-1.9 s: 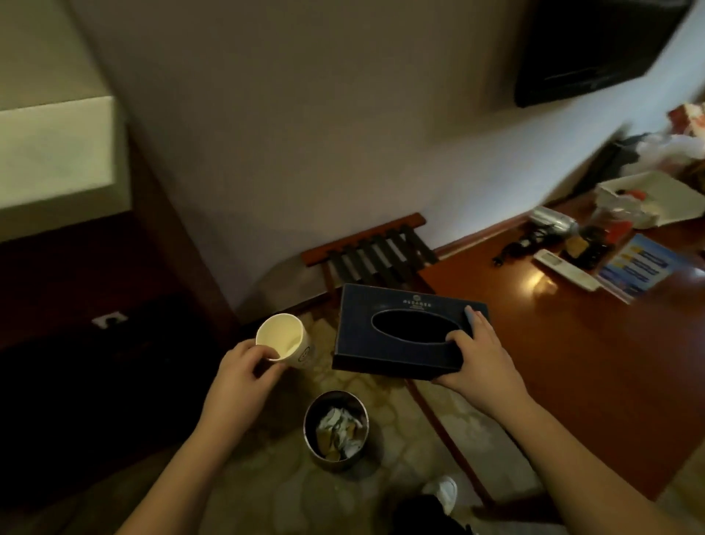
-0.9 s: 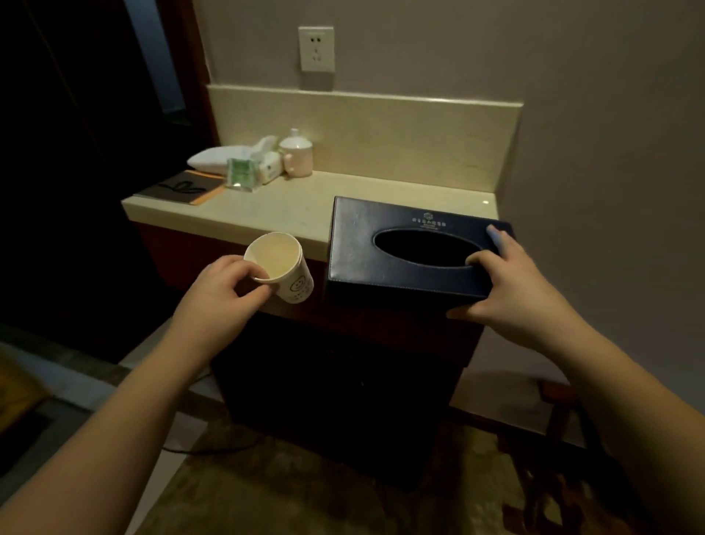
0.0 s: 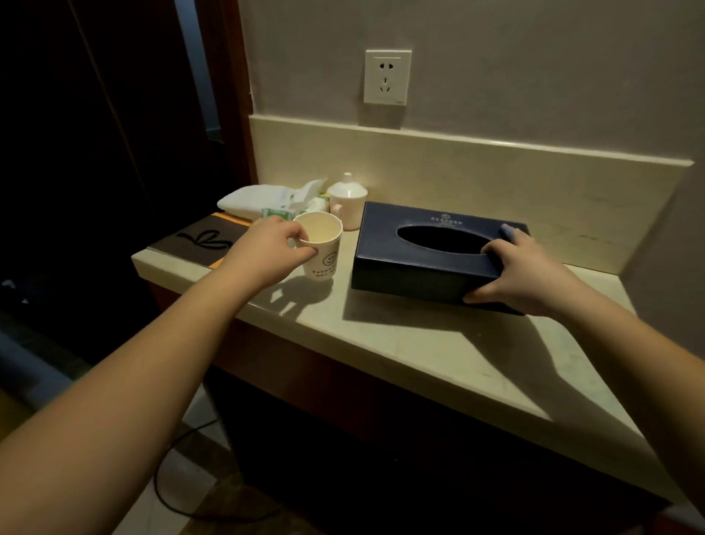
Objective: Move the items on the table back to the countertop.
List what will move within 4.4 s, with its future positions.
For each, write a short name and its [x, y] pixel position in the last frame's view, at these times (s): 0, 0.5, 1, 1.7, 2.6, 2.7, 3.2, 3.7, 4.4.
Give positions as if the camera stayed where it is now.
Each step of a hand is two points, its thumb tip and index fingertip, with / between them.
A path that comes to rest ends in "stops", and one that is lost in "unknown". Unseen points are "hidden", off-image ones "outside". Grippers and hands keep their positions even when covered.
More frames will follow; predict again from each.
white paper cup: [319, 245] [320, 227] stops
dark blue tissue box: [438, 253] [416, 237] [410, 230] [408, 227] [414, 235] stops
left hand: [315, 246]/[307, 240] [317, 219]/[312, 217] [316, 212]/[313, 205] [316, 211]/[313, 203] [380, 283]/[379, 265] [399, 338]/[399, 315] outside outside unknown
right hand: [464, 293]/[476, 247] [427, 261]/[449, 235] [417, 252]/[440, 231] [418, 251]/[440, 229] [439, 320]/[447, 300] [457, 403]/[460, 373] outside unknown

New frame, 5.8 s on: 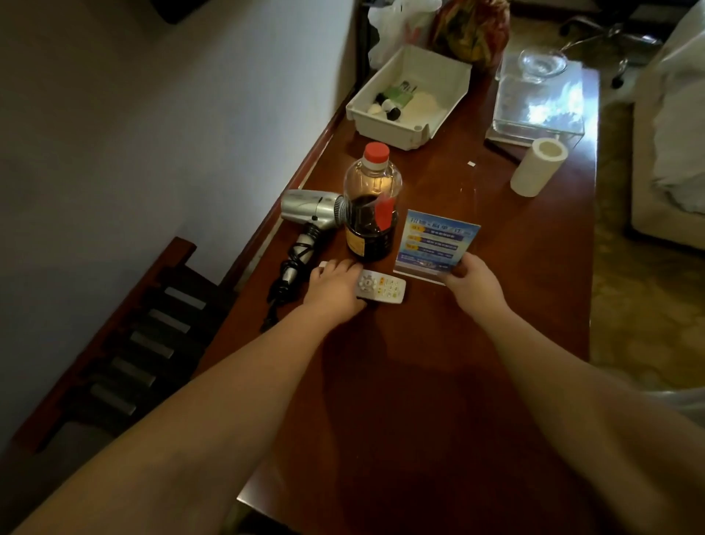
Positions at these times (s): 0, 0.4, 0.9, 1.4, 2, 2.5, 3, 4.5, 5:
white remote control: [363, 285] [361, 304] [289, 402] outside hidden hidden hidden hidden hidden
blue sign in acrylic stand: [434, 247] [438, 265] [404, 334] outside hidden hidden hidden hidden hidden
left hand: [365, 296]/[360, 262] [366, 312]/[352, 290] [306, 414]/[281, 386] outside unknown
right hand: [440, 269]/[446, 252] [448, 283]/[445, 278] [412, 360]/[407, 353] outside unknown

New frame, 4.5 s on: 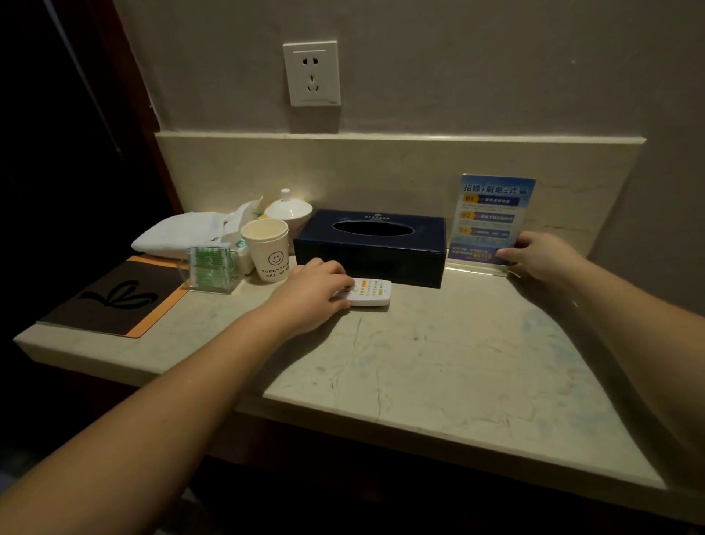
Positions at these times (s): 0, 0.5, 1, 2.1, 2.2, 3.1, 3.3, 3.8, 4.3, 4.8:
left hand: [353, 296]/[360, 274] [346, 284]/[356, 267] [352, 291]/[354, 264] outside outside unknown
right hand: [500, 251]/[497, 247] [492, 240]/[491, 237] [493, 243]/[498, 236] outside outside unknown

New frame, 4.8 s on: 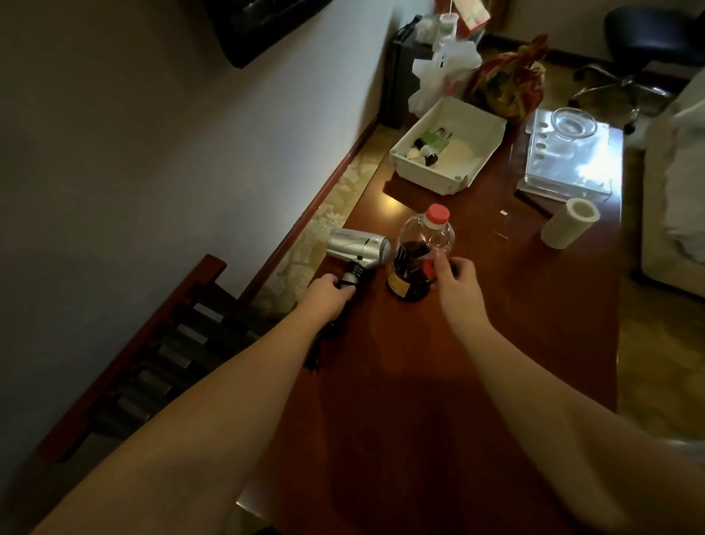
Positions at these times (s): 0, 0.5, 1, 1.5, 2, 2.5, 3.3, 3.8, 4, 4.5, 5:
silver hair dryer with black cord: [350, 276] [349, 284] [341, 353] [254, 504] outside hidden hidden hidden hidden hidden hidden
red-capped bottle of dark liquid: [420, 255] [416, 259] [422, 317] [399, 450] outside hidden hidden hidden hidden hidden hidden
left hand: [353, 283]/[334, 274] [362, 295]/[341, 283] [352, 368]/[341, 358] outside/[262, 508] outside unknown
right hand: [439, 249]/[440, 257] [427, 252]/[414, 272] [436, 314]/[421, 333] [415, 450]/[400, 468] outside unknown

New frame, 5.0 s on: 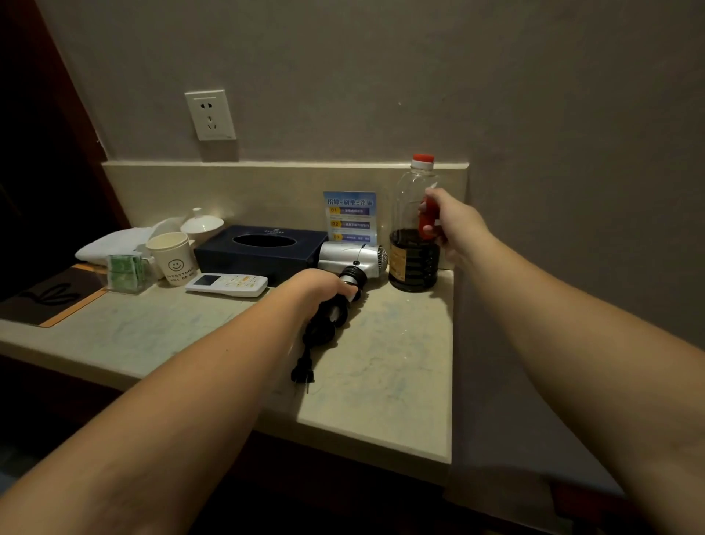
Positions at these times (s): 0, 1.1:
silver hair dryer with black cord: [348, 283] [336, 293]
left hand: [361, 294]/[341, 294] [337, 286]/[319, 296]
right hand: [425, 190]/[417, 207] [427, 214]/[438, 219]

